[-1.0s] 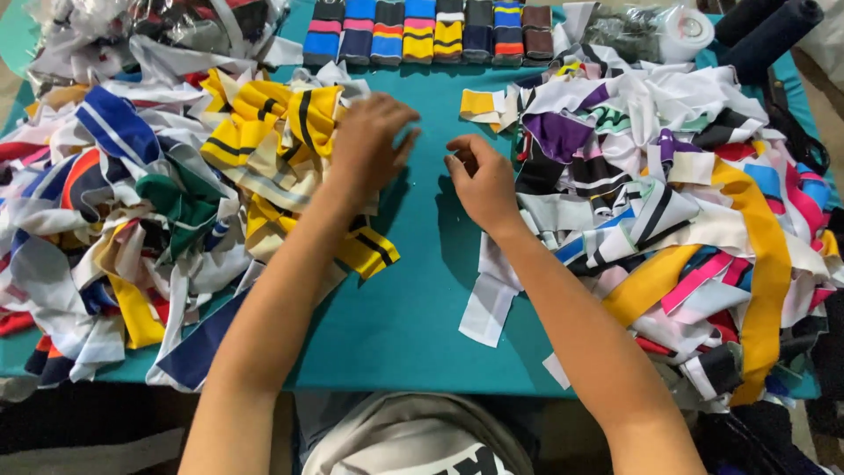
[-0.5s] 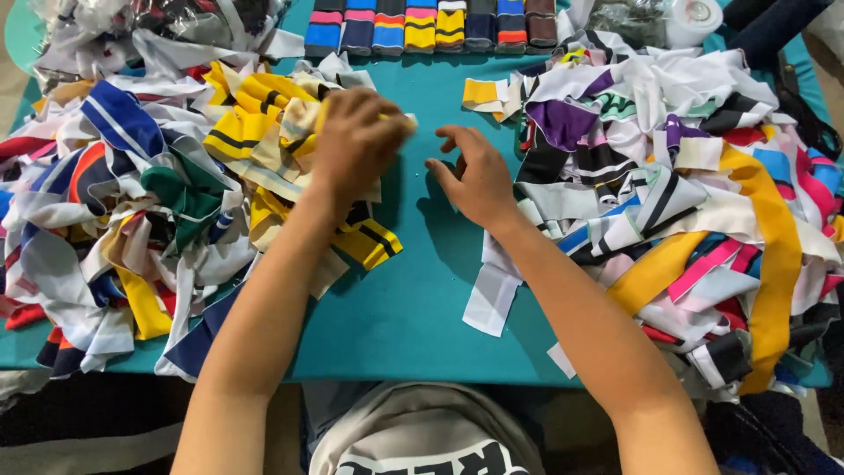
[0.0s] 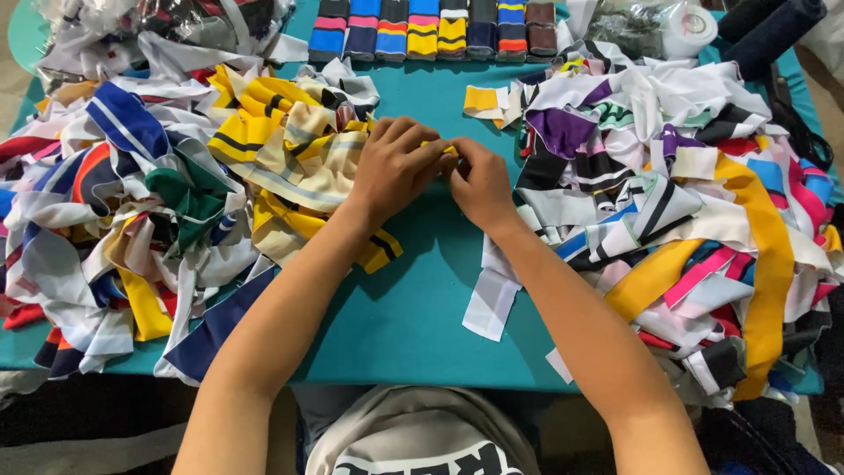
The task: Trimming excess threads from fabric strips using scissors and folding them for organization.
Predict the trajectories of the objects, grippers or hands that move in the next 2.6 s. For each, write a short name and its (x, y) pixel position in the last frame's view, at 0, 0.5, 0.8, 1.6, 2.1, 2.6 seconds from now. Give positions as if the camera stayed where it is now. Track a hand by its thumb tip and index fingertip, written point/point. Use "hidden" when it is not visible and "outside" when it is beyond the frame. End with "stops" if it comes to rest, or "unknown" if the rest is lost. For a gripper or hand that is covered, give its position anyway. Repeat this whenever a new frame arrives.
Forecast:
yellow fabric strip with black stripe: (442, 153) (440, 149) (451, 133) (444, 129) (467, 92) (481, 153)
left hand: (449, 154)/(448, 150) (445, 142)/(443, 138) (453, 124)/(453, 125) (461, 140)/(449, 136) (455, 124)/(450, 131) (443, 160)/(461, 164)
right hand: (450, 152)/(441, 153) (453, 152)/(452, 173) (460, 143)/(449, 151) (471, 124)/(459, 138) (518, 82)/(498, 84) (516, 79)/(505, 70)

